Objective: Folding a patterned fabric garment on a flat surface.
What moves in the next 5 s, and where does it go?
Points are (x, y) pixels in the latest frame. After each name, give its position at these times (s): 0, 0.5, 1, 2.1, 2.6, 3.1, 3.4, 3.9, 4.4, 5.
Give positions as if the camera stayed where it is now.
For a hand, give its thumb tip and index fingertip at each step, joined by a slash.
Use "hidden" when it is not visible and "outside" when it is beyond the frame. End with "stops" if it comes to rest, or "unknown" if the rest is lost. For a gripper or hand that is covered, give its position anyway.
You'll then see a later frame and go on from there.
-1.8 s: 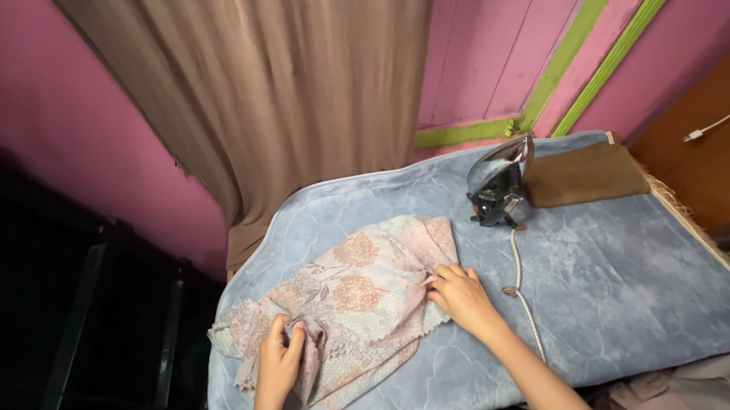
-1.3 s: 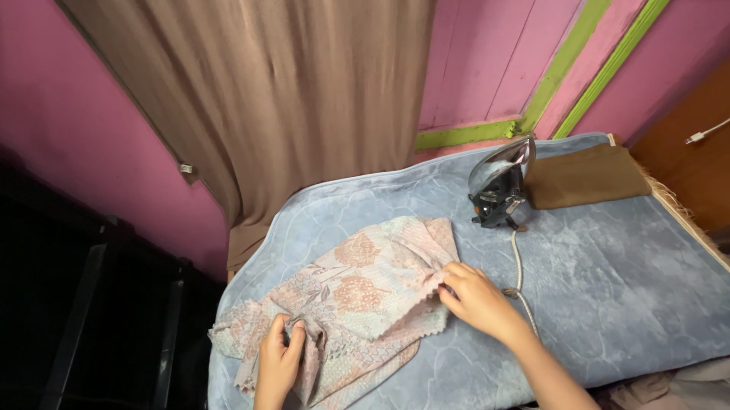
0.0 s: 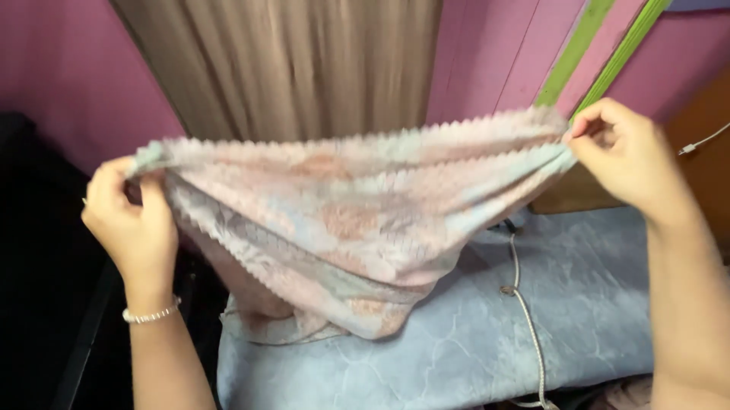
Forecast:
pastel floral patterned fabric garment: (348, 222) (322, 233) (327, 292) (333, 117) (359, 224) (346, 168) (368, 304) (376, 328) stops
left hand: (152, 175)/(150, 172) (124, 140)/(125, 146) (180, 249)/(178, 249) outside (168, 91)/(168, 92) (26, 258)/(42, 242) outside (259, 350)/(262, 344) (263, 264)/(259, 250) (271, 260)/(257, 253)
right hand: (566, 144)/(565, 140) (578, 157)/(567, 150) (388, 233)/(392, 219) unknown

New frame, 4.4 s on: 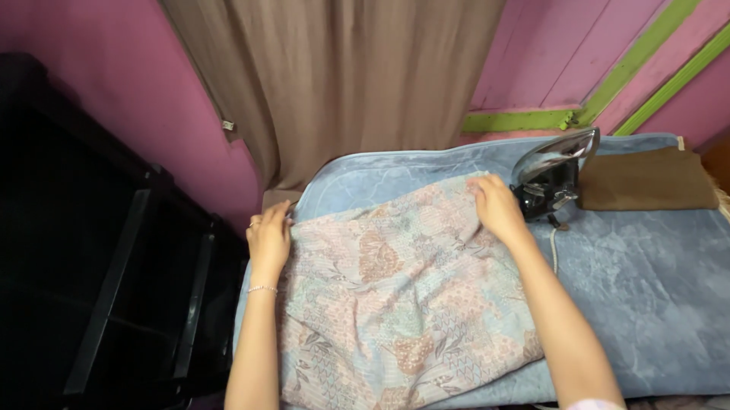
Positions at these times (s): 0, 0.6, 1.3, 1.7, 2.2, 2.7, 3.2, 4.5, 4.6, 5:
pastel floral patterned fabric garment: (399, 298) (399, 295) (403, 295) (398, 294) (402, 307) (402, 304) (393, 255) (389, 274) (388, 271) (397, 299)
left hand: (289, 220)/(287, 206) (298, 217)/(284, 207) (276, 224)/(264, 214) (289, 248)/(282, 241) (285, 274)/(271, 272) (274, 272)/(277, 259) (286, 208)/(259, 190) (307, 367)/(305, 339) (301, 357)/(303, 339) (311, 369)/(310, 349)
right hand: (476, 194)/(469, 184) (494, 165)/(494, 157) (496, 173)/(495, 156) (491, 171)/(492, 168) (494, 221)/(498, 212) (518, 215)/(516, 204) (478, 173)/(490, 151) (529, 291)/(544, 284) (524, 298)/(532, 285) (556, 329)/(556, 320)

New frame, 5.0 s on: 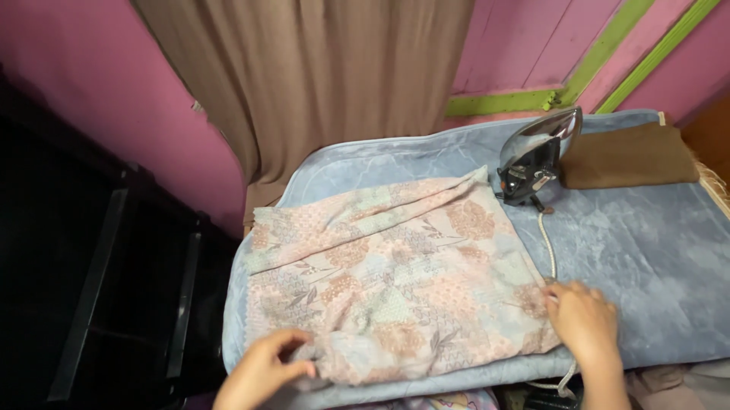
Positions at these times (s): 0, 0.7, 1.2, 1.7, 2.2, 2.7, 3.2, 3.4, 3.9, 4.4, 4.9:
pastel floral patterned fabric garment: (390, 282) (382, 282) (387, 275) (393, 279) (397, 276) (395, 273) (399, 268) (397, 274) (393, 269) (396, 270) (390, 272)
left hand: (308, 356)/(306, 337) (265, 200)/(259, 205) (292, 253)/(282, 237) (288, 292)/(284, 282) (284, 210)/(280, 207) (274, 211)/(265, 206) (267, 241)/(258, 219) (243, 221)/(241, 215) (274, 197)/(272, 198) (337, 263)/(311, 221) (312, 289)/(308, 276)
right hand: (546, 301)/(546, 293) (444, 195)/(436, 185) (453, 200)/(457, 189) (489, 216)/(482, 200) (491, 194)/(483, 177) (473, 178)/(471, 174) (462, 183)/(466, 186) (478, 212)/(479, 200) (437, 204)/(430, 169) (407, 180)/(399, 181) (446, 191)/(447, 188)

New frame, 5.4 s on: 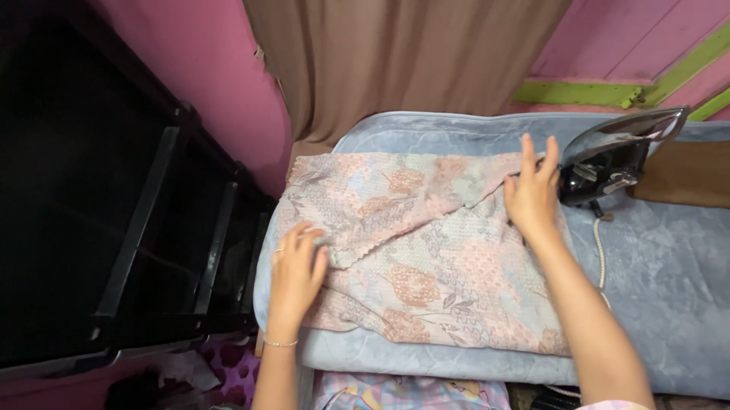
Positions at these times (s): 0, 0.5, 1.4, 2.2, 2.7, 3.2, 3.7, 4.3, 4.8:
pastel floral patterned fabric garment: (424, 251) (430, 251) (441, 249) (436, 257) (438, 252) (446, 233) (448, 232) (444, 231) (442, 234)
left hand: (322, 257)/(318, 239) (321, 233)/(317, 229) (402, 265)/(406, 230) (342, 336)/(333, 323) (310, 262)/(320, 245) (342, 203)/(345, 194) (355, 186)/(342, 187) (381, 239)/(368, 235) (389, 246)/(394, 236)
right hand: (508, 180)/(525, 139) (502, 262)/(503, 252) (591, 268)/(593, 257) (686, 312)/(694, 310) (601, 298)/(587, 274) (676, 218)/(672, 212) (646, 221)/(645, 213) (670, 254)/(695, 244) (666, 260)/(674, 261)

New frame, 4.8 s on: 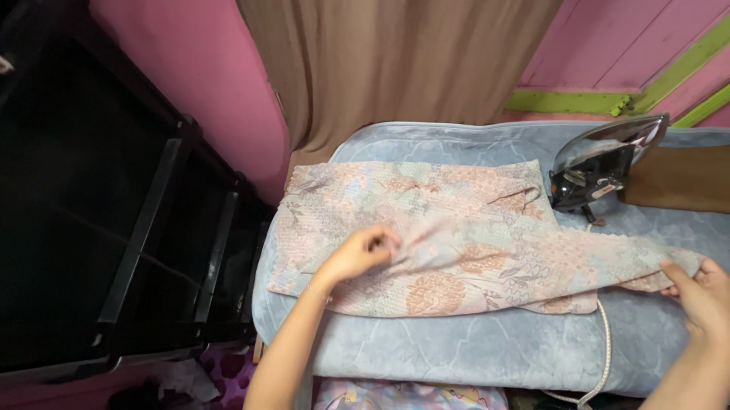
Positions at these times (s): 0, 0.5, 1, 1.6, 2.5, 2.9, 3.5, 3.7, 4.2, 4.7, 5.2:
pastel floral patterned fabric garment: (439, 239) (442, 241) (438, 247) (438, 247) (426, 256) (441, 251) (441, 256) (437, 252) (437, 253) (438, 251) (445, 247)
left hand: (387, 252)/(391, 242) (384, 276)/(389, 268) (427, 317)/(449, 291) (340, 280)/(340, 272) (358, 240)/(347, 238) (412, 299)/(399, 276) (374, 265)/(364, 239) (374, 272)/(362, 242) (364, 290)/(368, 281) (404, 277)/(398, 265) (434, 198)/(423, 185)
right hand: (664, 261)/(671, 261) (663, 277)/(690, 267) (654, 279)/(661, 268) (662, 283)/(670, 282) (540, 222)/(540, 219) (613, 181)/(625, 178) (706, 263)/(707, 257) (674, 276)/(680, 272) (452, 259)/(452, 242) (513, 272)/(508, 267) (527, 240)/(528, 242)

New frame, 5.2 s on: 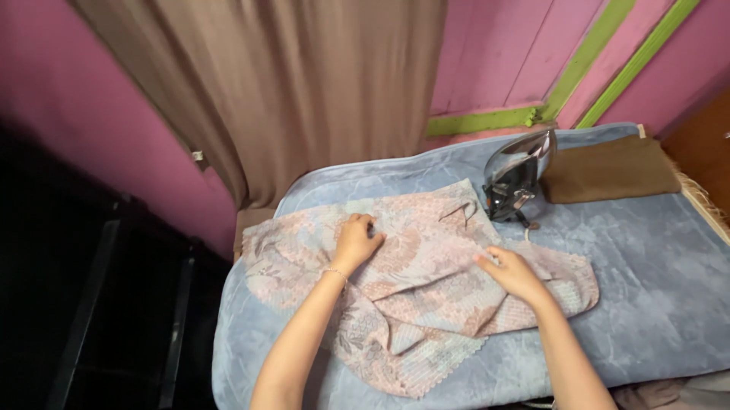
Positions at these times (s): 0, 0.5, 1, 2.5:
left hand: (385, 234)/(373, 223) (382, 203)/(379, 202) (388, 256)/(380, 240) (333, 203)/(328, 201)
right hand: (476, 257)/(479, 259) (483, 260)/(485, 263) (463, 313)/(465, 301) (485, 314)/(481, 307)

